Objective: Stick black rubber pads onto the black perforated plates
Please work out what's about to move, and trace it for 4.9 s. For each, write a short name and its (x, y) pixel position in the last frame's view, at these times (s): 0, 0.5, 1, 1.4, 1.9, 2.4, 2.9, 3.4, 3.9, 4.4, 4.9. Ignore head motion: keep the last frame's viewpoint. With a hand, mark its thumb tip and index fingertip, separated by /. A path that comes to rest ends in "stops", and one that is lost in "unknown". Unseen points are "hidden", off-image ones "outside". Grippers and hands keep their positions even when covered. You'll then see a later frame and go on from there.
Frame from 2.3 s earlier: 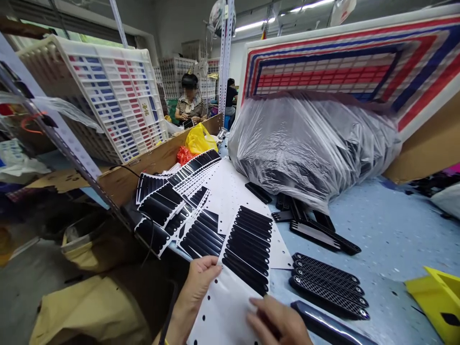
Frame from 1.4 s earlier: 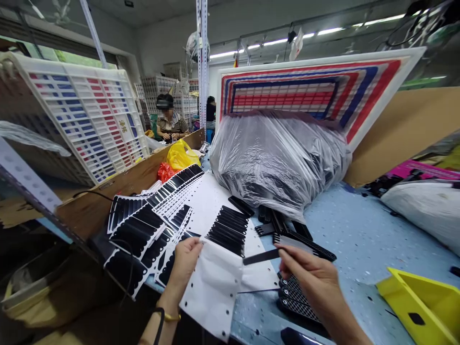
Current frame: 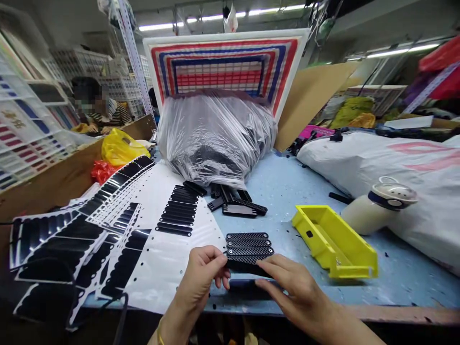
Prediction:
black rubber pad: (248, 267) (282, 260) (268, 258) (253, 266) (250, 264) stops
left hand: (232, 255)/(227, 268) (233, 296)/(234, 283) (229, 268)/(233, 265) (231, 271)/(234, 265) (228, 269)/(235, 261) stops
right hand: (263, 272)/(251, 267) (290, 268)/(284, 267) (282, 263)/(275, 262) (278, 272)/(271, 263) (270, 269)/(261, 265) (268, 262)/(261, 267) (268, 262)/(262, 271) stops

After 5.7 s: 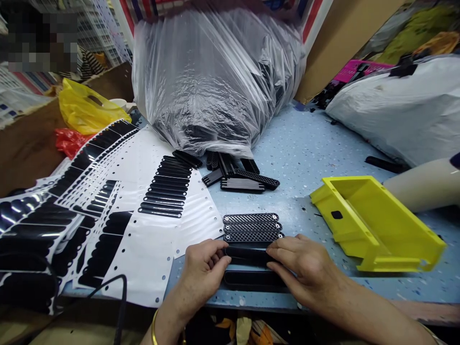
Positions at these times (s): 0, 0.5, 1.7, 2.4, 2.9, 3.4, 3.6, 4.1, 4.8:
black rubber pad: (249, 255) (249, 256) (251, 257) (251, 258) (254, 260) (253, 260) (252, 260) (259, 259) (259, 254)
black perforated plate: (249, 255) (249, 256) (251, 257) (251, 258) (254, 260) (253, 260) (252, 261) (259, 261) (259, 256)
left hand: (225, 256)/(231, 247) (225, 248)/(231, 251) (238, 248)/(226, 253) (231, 241)/(227, 254) stops
right hand: (275, 255)/(268, 264) (273, 255)/(266, 265) (270, 260)/(264, 260) (269, 262)/(261, 255) (279, 266)/(262, 259) (273, 264)/(262, 262) (275, 266)/(261, 258) (301, 256)/(286, 252) (262, 256)/(275, 252)

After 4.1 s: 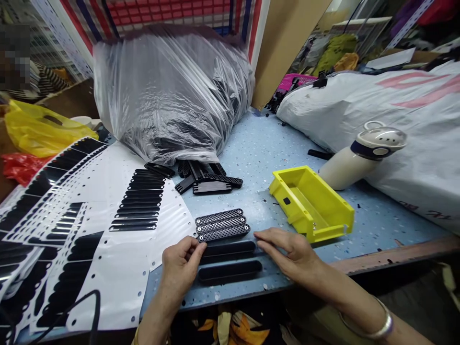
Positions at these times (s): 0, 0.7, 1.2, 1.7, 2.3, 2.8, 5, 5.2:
white backing sheet with black pads: (131, 241) (131, 241) (131, 241) (131, 241) (131, 241) (131, 241) (157, 318) (144, 313)
black rubber pad: (228, 251) (230, 247) (228, 250) (229, 250) (224, 253) (215, 252) (226, 256) (226, 256)
black perforated plate: (228, 253) (230, 249) (228, 252) (229, 253) (224, 255) (215, 254) hidden hidden
left hand: (203, 243)/(200, 255) (203, 242)/(200, 254) (203, 242)/(200, 254) (203, 244)/(201, 256) (203, 245)/(202, 255) (195, 245)/(192, 267) (106, 339)/(122, 333) (81, 341)/(102, 334)
right hand: (260, 240)/(249, 239) (233, 248)/(244, 242) (245, 227)/(260, 249) (245, 231)/(260, 250) (228, 228)/(246, 247) (218, 238)/(234, 253) unknown

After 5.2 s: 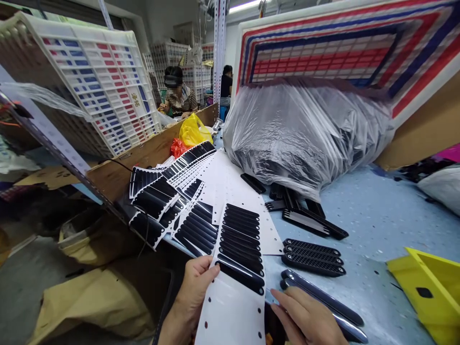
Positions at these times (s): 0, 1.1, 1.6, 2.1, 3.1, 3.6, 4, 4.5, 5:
white backing sheet with black pads: (237, 283) (236, 204) (235, 212) (233, 221) stops
black rubber pad: (240, 280) hidden hidden (365, 245) (355, 265) (354, 241) (372, 266) (340, 273) (333, 269)
black perforated plate: (313, 265) (313, 265) (313, 265) (313, 265) (313, 265) (317, 268) (324, 269) (320, 279) (320, 277)
left hand: (225, 266)/(224, 272) (238, 197)/(232, 200) unknown

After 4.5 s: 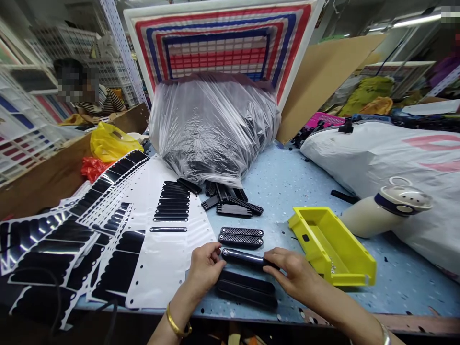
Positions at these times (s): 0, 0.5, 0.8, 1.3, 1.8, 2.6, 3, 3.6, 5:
left hand: (222, 262)/(225, 249) (223, 258)/(227, 250) (223, 258)/(227, 250) (223, 258)/(227, 250) (223, 258)/(227, 250) (225, 246)/(225, 252) (226, 246)/(225, 252) (232, 257)/(227, 246) (226, 260)/(229, 253)

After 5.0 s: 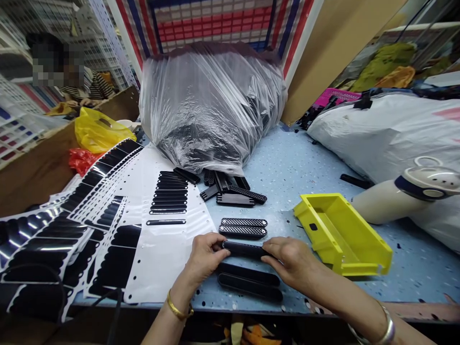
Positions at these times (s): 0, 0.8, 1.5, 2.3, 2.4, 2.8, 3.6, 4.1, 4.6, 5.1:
left hand: (227, 252)/(231, 244) (228, 251)/(231, 244) (226, 236)/(230, 242) (226, 245)/(227, 239) (226, 251)/(228, 241) (228, 246)/(229, 243) (233, 242)/(231, 246) stops
right hand: (264, 254)/(265, 261) (264, 254)/(264, 259) (264, 255)/(263, 260) (263, 254)/(263, 261) (264, 254)/(263, 260) (263, 255)/(263, 260) (262, 255)/(263, 259) (263, 257)/(256, 253) stops

